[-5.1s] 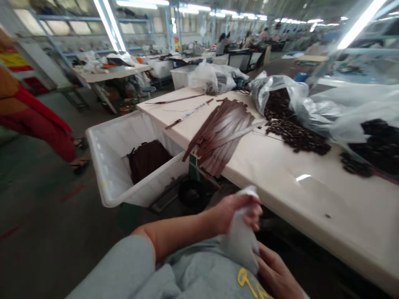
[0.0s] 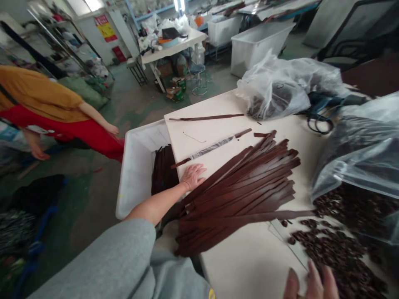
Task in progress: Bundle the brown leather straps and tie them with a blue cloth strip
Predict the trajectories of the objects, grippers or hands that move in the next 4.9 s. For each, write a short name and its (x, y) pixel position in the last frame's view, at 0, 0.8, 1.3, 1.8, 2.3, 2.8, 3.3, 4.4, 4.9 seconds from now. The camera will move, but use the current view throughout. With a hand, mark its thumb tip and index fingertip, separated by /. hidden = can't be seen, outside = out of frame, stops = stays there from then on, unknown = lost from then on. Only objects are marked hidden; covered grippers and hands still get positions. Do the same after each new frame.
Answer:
brown leather strap: (213, 147) (217, 148) (197, 160) (202, 174) (208, 193) (228, 186) (226, 189) (207, 228) (209, 248)
crinkled translucent plastic sleeve: (213, 147) (216, 147) (199, 152) (210, 158) (213, 174) (230, 176) (229, 184) (200, 228) (201, 221)
left hand: (203, 179)/(204, 170) (198, 160)/(201, 152) (197, 169)/(197, 171) (208, 165)/(206, 167) (217, 170)/(223, 176) (240, 176)/(235, 179) (236, 179)/(236, 183) (206, 234)/(192, 232) unknown
right hand: (279, 261)/(298, 250) (236, 224)/(244, 212) (223, 216)/(230, 208) (191, 212)/(187, 223) (200, 276)/(198, 276) (219, 214)/(214, 219) (218, 206)/(211, 213) (210, 222)/(214, 226) (213, 246)/(216, 246)

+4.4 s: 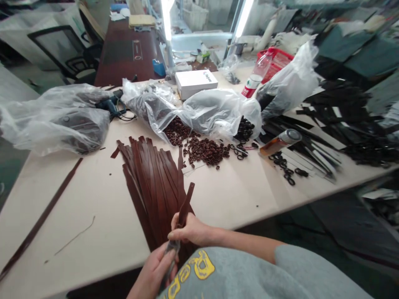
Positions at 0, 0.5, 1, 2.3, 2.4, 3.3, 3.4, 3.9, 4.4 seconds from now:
brown leather strap: (175, 241) (187, 242) (167, 236) (125, 222) (119, 223) (108, 210) (117, 203) (123, 224) (178, 164)
crinkled translucent plastic sleeve: (171, 253) (167, 249) (164, 245) (103, 217) (96, 218) (100, 201) (109, 194) (37, 231) (106, 202)
right hand: (168, 239)/(174, 231) (184, 241)/(188, 232) (208, 164)/(214, 163) (149, 235)/(158, 241) (148, 234)/(157, 242) (179, 168)/(177, 166) (162, 194)/(157, 185) (178, 225)/(183, 233) (179, 177)/(179, 181)

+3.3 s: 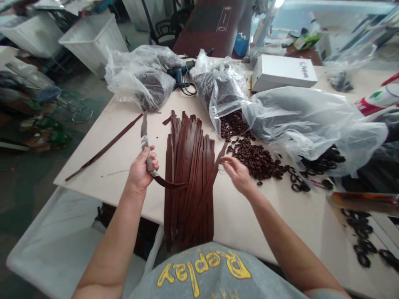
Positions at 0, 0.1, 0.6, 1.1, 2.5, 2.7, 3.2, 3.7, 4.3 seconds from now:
brown leather strap: (152, 169) (161, 167) (160, 188) (226, 160) hidden hidden hidden hidden hidden
crinkled translucent plastic sleeve: (148, 158) (158, 156) (107, 157) (150, 160) hidden hidden hidden hidden hidden
bundle of brown leather straps: (190, 179) (190, 179) (190, 179) (190, 179) (185, 172) (186, 171) (183, 177) (129, 199) (111, 223)
left hand: (148, 147)/(153, 149) (155, 144)/(160, 147) (101, 150)/(105, 146) (142, 150)/(145, 148) (181, 177)/(173, 170) (179, 180)/(177, 173) (177, 195)/(182, 183) (74, 280)/(95, 224) (110, 228)/(115, 223)
right hand: (223, 164)/(221, 160) (198, 180)/(195, 169) (209, 222)/(209, 232) (223, 174)/(217, 177) (192, 174)/(198, 176) (188, 173)/(194, 174) (187, 181)/(191, 180) (159, 214)/(174, 203) (107, 229)/(112, 215)

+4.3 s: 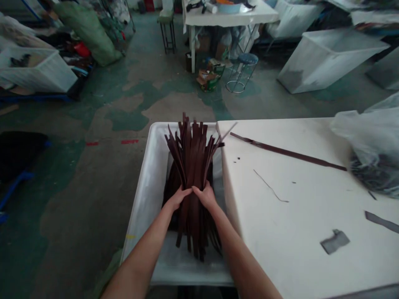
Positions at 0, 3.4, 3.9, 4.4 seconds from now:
brown leather strap: (288, 153) (244, 144) (248, 145) (265, 151)
blue cloth strip: hidden (165, 184) (125, 164) (97, 177)
left hand: (194, 191)/(192, 185) (160, 170)/(158, 179) (93, 156)/(89, 164) (40, 143)/(35, 170)
right hand: (193, 189)/(200, 181) (258, 154)/(263, 144) (254, 150)/(260, 144) (254, 147)/(260, 148)

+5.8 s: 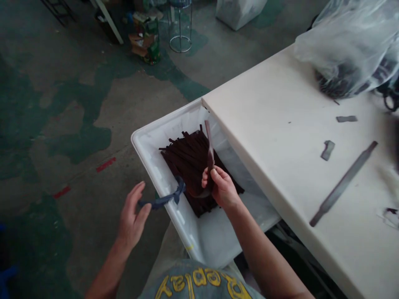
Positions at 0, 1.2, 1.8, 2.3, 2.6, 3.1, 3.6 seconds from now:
brown leather strap: (211, 166) (230, 190) (208, 178) hidden hidden hidden hidden
blue cloth strip: (165, 199) (172, 192) (172, 192) (172, 192) (172, 191) (176, 186) (184, 175)
left hand: (148, 204)/(144, 186) (235, 221)/(224, 232) (212, 162)/(212, 165) unknown
right hand: (211, 169)/(206, 171) outside (211, 192)/(208, 198) (217, 175)/(220, 169) (215, 163)/(220, 160) (208, 162)/(212, 160) (196, 174)/(200, 167)

